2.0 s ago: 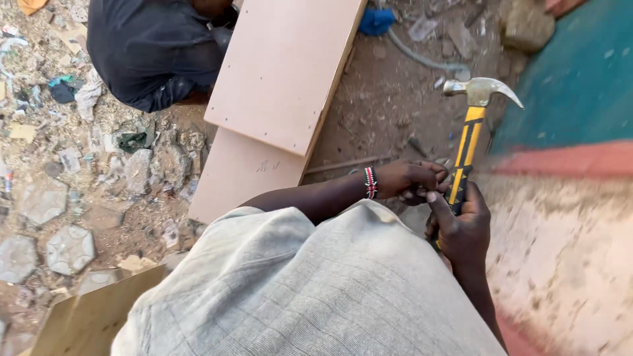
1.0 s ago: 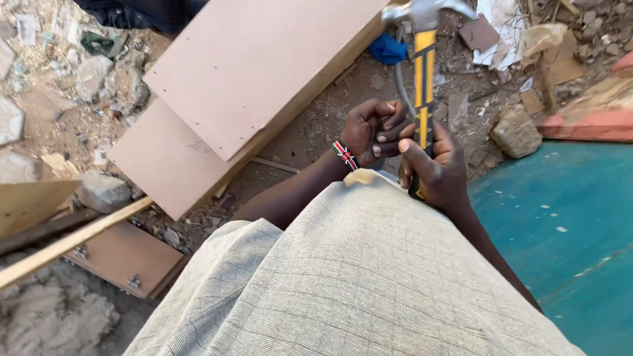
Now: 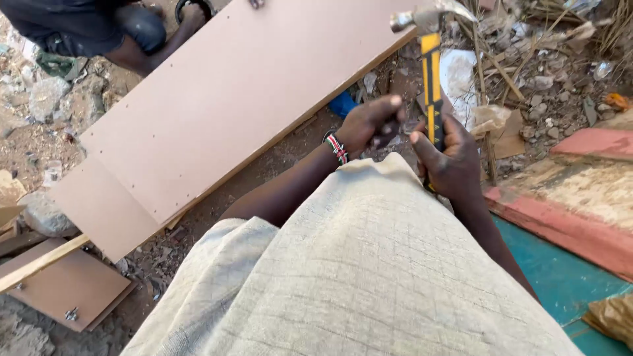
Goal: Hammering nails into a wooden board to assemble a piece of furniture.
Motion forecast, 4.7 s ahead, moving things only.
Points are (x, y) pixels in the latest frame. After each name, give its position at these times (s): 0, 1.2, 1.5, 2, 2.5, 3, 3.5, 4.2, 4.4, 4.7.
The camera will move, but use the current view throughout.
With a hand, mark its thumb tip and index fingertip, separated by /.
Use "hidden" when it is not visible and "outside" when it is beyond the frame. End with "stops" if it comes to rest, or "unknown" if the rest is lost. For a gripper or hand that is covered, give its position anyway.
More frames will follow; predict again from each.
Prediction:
claw hammer with yellow and black handle: (432, 84) (447, 17) (428, 43) (432, 35) (458, 68) (432, 56) (426, 47) (424, 53) (417, 38) (414, 38)
left hand: (398, 99)/(401, 115) (461, 78)/(460, 76) (440, 89)/(442, 92) (417, 81)/(419, 83) (393, 59)/(395, 61) (396, 54)/(397, 56) (395, 53)/(394, 58) (395, 52)/(396, 60) (394, 48)/(395, 57) (388, 54)/(386, 62)
right hand: (414, 135)/(418, 132) (469, 47)/(479, 49) (447, 67)/(445, 71) (443, 56)/(442, 66) (481, 73)/(475, 68) (455, 46)/(434, 53) (455, 33)/(435, 44) (449, 34)/(429, 47) (448, 27)/(425, 38) (448, 27)/(426, 36)

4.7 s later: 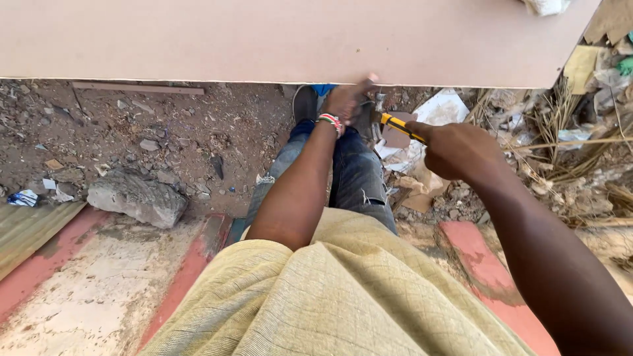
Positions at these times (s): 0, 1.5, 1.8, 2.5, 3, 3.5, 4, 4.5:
claw hammer with yellow and black handle: (401, 125) (399, 133) (395, 162) (408, 193) (419, 208) (365, 267) (323, 298) (246, 190)
left hand: (375, 88)/(368, 90) (344, 69)/(332, 95) (350, 74)/(330, 92) (337, 127)/(347, 126) (383, 180)/(393, 190) (335, 234)/(345, 238) (294, 277)/(301, 273) (326, 112)/(322, 109)
right hand: (437, 156)/(415, 131) (435, 148)/(406, 134) (425, 163)/(416, 157) (376, 227)/(378, 229) (378, 214)/(379, 216) (325, 270)/(322, 264) (291, 290)/(280, 295) (221, 189)/(224, 192)

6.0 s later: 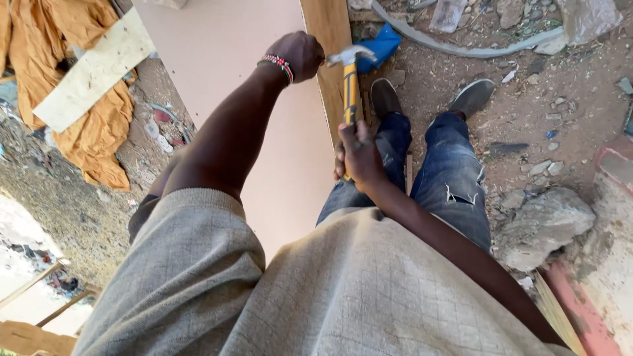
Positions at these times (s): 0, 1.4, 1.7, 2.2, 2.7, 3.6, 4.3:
claw hammer with yellow and black handle: (350, 99) (407, 87) (345, 92) (369, 94) (427, 93) (520, 171) (447, 210)
left hand: (316, 55)/(313, 66) (295, 42)/(283, 6) (298, 44)/(288, 3) (303, 45)/(295, 3) (358, 76)/(354, 39) (495, 221)/(498, 189) (442, 227)/(445, 219)
right hand: (341, 125)/(344, 134) (386, 101)/(385, 110) (336, 119)/(342, 127) (347, 114)/(352, 123) (407, 144)/(417, 136) (496, 222)/(499, 218) (441, 232)/(450, 248)

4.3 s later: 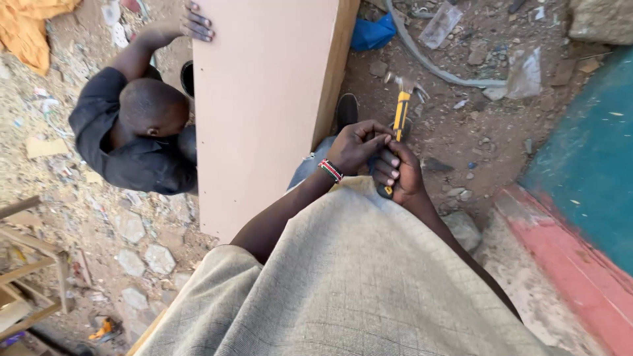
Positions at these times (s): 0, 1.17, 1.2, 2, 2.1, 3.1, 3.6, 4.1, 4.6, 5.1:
claw hammer with yellow and black handle: (401, 119) (372, 95) (373, 88) (373, 61) (403, 65) (351, 76) (358, 83) (361, 147) (384, 198) (386, 238)
left hand: (390, 136)/(395, 130) (340, 35)/(338, 37) (340, 35)/(337, 38) (336, 36)/(335, 38) (332, 33)/(344, 18) (335, 17)/(341, 4) (331, 37)/(332, 25) (360, 187)/(362, 168) (387, 232)/(388, 214) (374, 258)/(379, 255)
right hand: (388, 141)/(391, 154) (369, 106)/(354, 117) (369, 99)/(354, 111) (367, 73)/(350, 84) (389, 74)/(371, 81) (350, 89)/(341, 103) (356, 98)/(348, 113) (351, 176)/(356, 173) (382, 229)/(386, 227) (380, 259)/(379, 264)

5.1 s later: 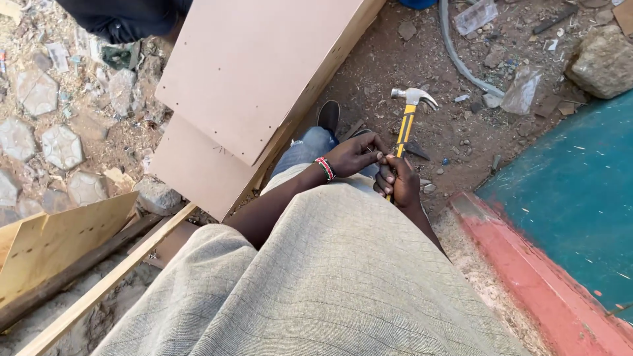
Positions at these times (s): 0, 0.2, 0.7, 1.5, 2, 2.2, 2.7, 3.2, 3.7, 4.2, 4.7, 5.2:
claw hammer with yellow and black handle: (405, 131) (385, 136) (364, 123) (345, 140) (369, 77) (353, 64) (371, 73) (383, 85) (343, 65) (355, 68) (343, 63) (358, 81)
left hand: (380, 154)/(387, 153) (372, 150)/(381, 149) (355, 141)/(361, 139) (338, 33)/(336, 36) (336, 34)/(338, 37) (334, 35)/(337, 38) (339, 34)/(339, 37) (351, 1)/(357, 6) (353, 6)/(356, 15) (350, 6)/(354, 15) (345, 6)/(350, 14) (335, 23)/(341, 30)
right hand: (387, 156)/(383, 162) (376, 155)/(371, 163) (357, 141)/(355, 154) (333, 149)/(327, 142) (359, 85)/(341, 90) (346, 71)/(327, 79) (364, 79)/(347, 83) (375, 87)/(356, 87) (336, 73)/(317, 83) (349, 75)/(330, 82) (339, 70)/(323, 84) (353, 85)/(334, 88)

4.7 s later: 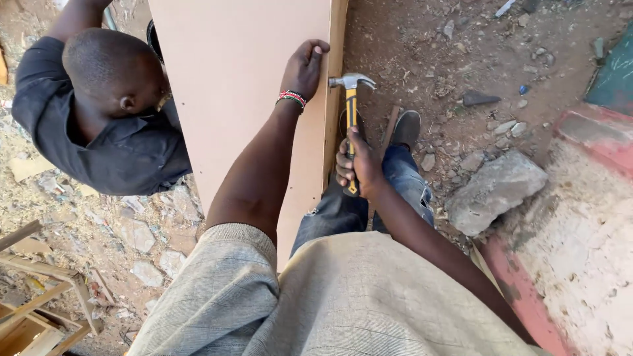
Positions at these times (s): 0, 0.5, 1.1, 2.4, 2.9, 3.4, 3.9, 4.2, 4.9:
claw hammer with yellow and black handle: (352, 117) (380, 123) (360, 145) (423, 263) (393, 255) (377, 248) (364, 233) (352, 209) (353, 214)
left hand: (318, 48)/(328, 51) (317, 70)/(327, 69) (305, 175)/(319, 169) (404, 267)/(413, 261) (391, 266)/(394, 256) (342, 190)/(343, 187) (324, 175)/(320, 173) (321, 167)/(317, 174) (326, 172)/(323, 170)
right hand: (352, 127)/(344, 151) (377, 132)/(358, 147) (357, 153)/(349, 174) (414, 277)/(408, 284) (388, 270)/(382, 280) (370, 257)/(358, 257) (361, 242)/(347, 248) (352, 220)/(336, 231) (351, 223)/(335, 236)

